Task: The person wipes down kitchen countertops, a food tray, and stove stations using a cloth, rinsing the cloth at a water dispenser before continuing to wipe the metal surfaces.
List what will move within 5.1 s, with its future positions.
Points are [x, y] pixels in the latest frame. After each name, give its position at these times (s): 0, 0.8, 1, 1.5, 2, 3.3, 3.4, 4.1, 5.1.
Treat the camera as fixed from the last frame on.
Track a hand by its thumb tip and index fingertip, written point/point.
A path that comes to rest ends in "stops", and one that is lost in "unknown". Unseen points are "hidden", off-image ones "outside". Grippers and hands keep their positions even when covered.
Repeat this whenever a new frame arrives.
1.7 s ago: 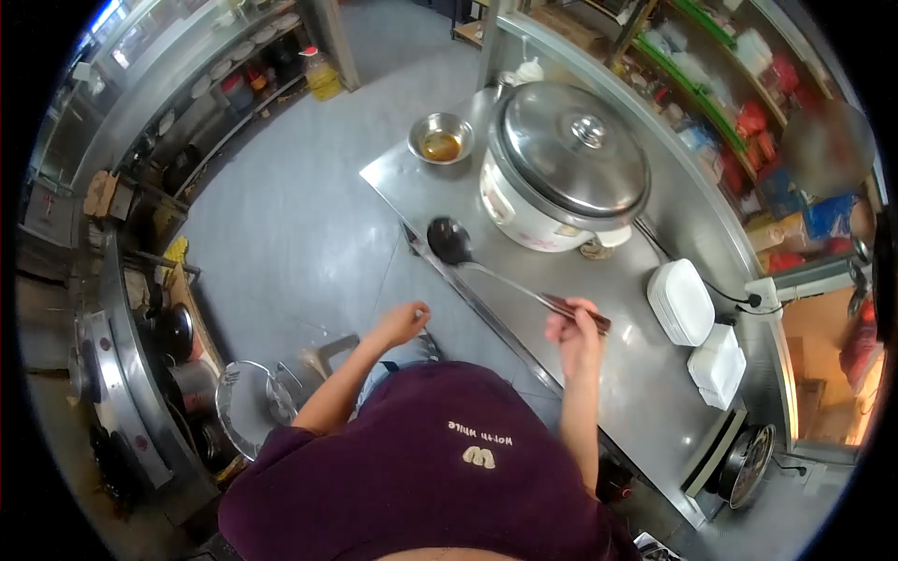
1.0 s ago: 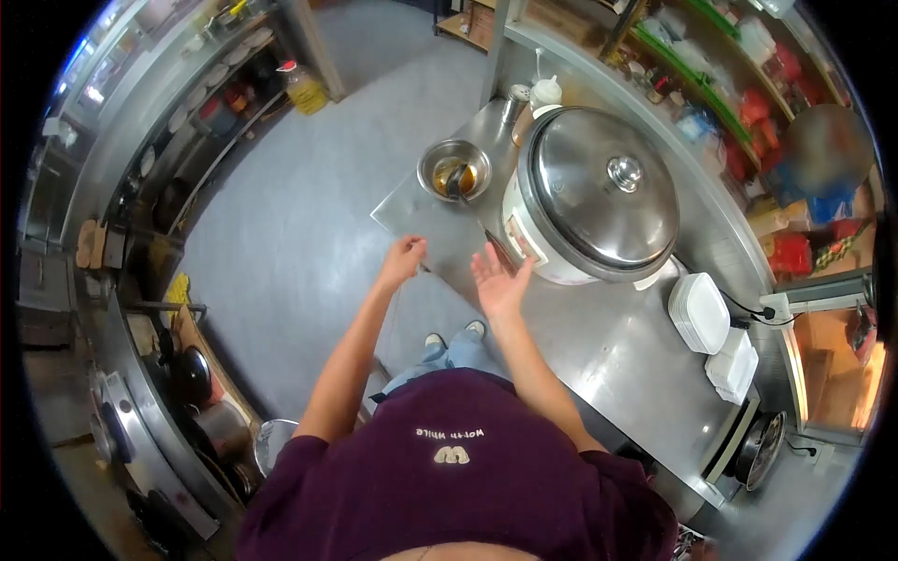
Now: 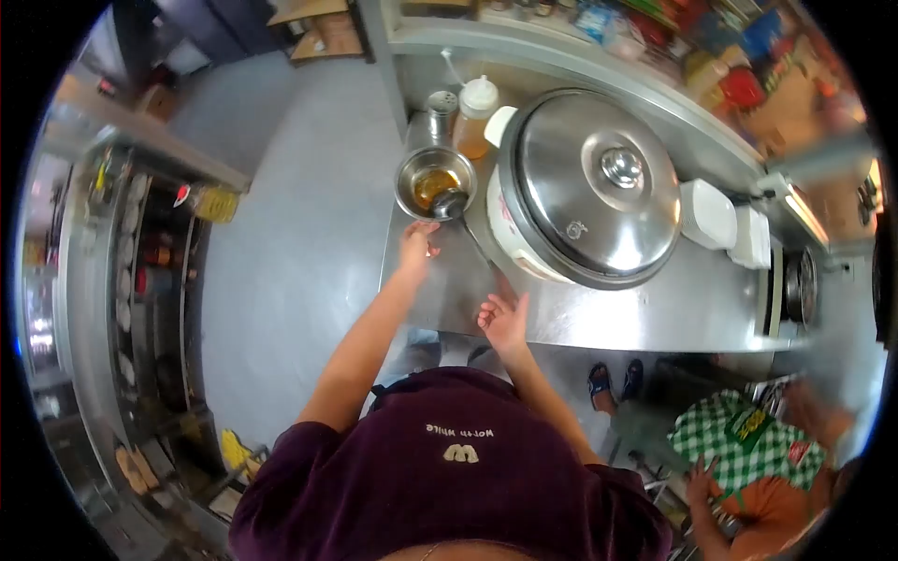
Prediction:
left hand: [431, 227]/[426, 222] [528, 343]/[532, 329] [557, 337]/[559, 326] [572, 335]/[571, 329] [583, 332]/[580, 332] [573, 333]/[572, 329] [593, 351]/[592, 342] [570, 331]/[568, 328] [565, 329]/[568, 328]
right hand: [527, 293]/[490, 298] [534, 329]/[538, 326] [571, 340]/[575, 339] [605, 349]/[602, 350] [605, 348]/[602, 348] [594, 341]/[593, 342] [592, 342]/[590, 343] [595, 347]/[598, 345] [587, 341]/[587, 340]

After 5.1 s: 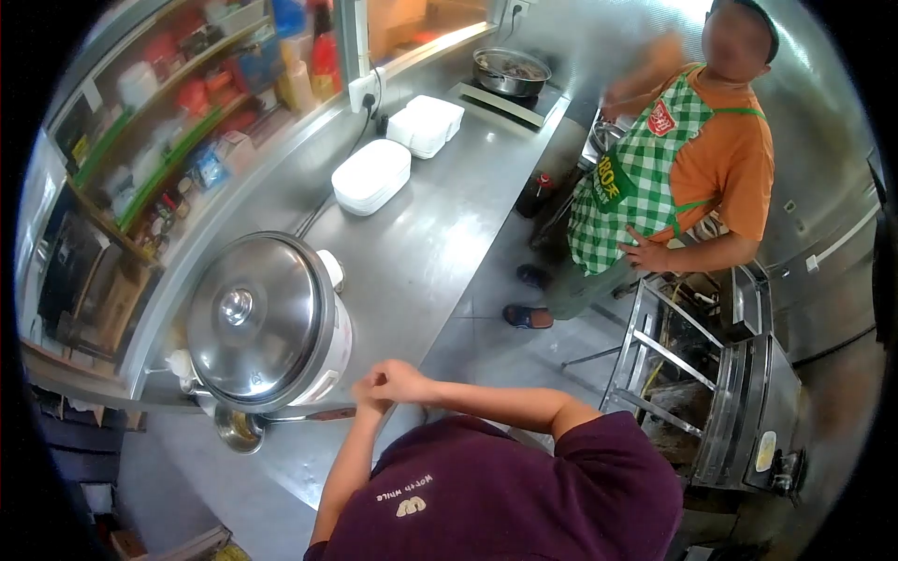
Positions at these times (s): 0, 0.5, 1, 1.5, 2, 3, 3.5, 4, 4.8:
left hand: [390, 379]/[393, 374] [397, 386]/[391, 381] [385, 432]/[380, 430] [388, 413]/[382, 409] [388, 416]/[381, 411] [386, 413]/[382, 409] [386, 421]/[381, 418] stops
right hand: [368, 393]/[375, 386] [392, 358]/[392, 355] [521, 138]/[551, 113] [465, 340]/[471, 316] [484, 232]/[510, 193] [464, 390]/[453, 371] [472, 214]/[492, 171] [442, 362]/[427, 338] [434, 404]/[417, 388]

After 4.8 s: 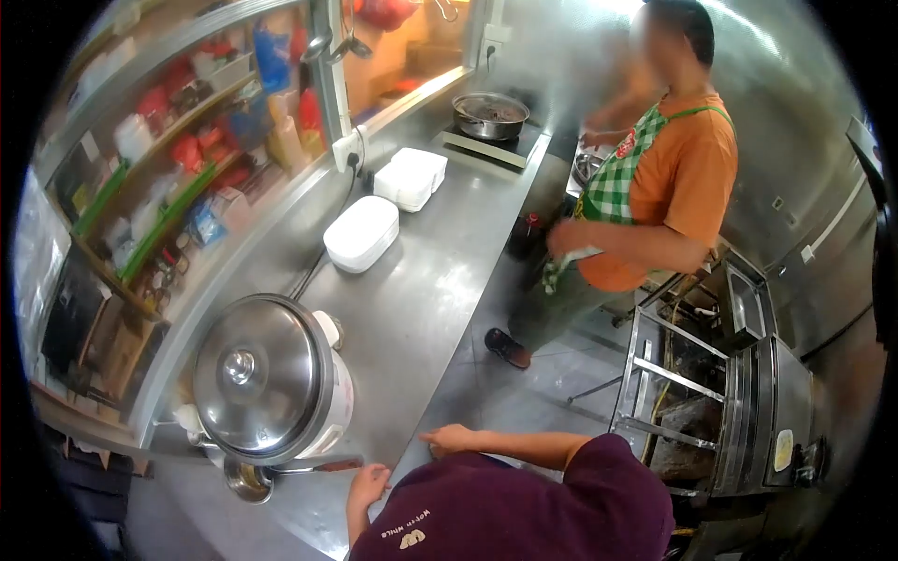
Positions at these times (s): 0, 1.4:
left hand: [389, 471]/[384, 467] outside
right hand: [437, 450]/[419, 436] outside

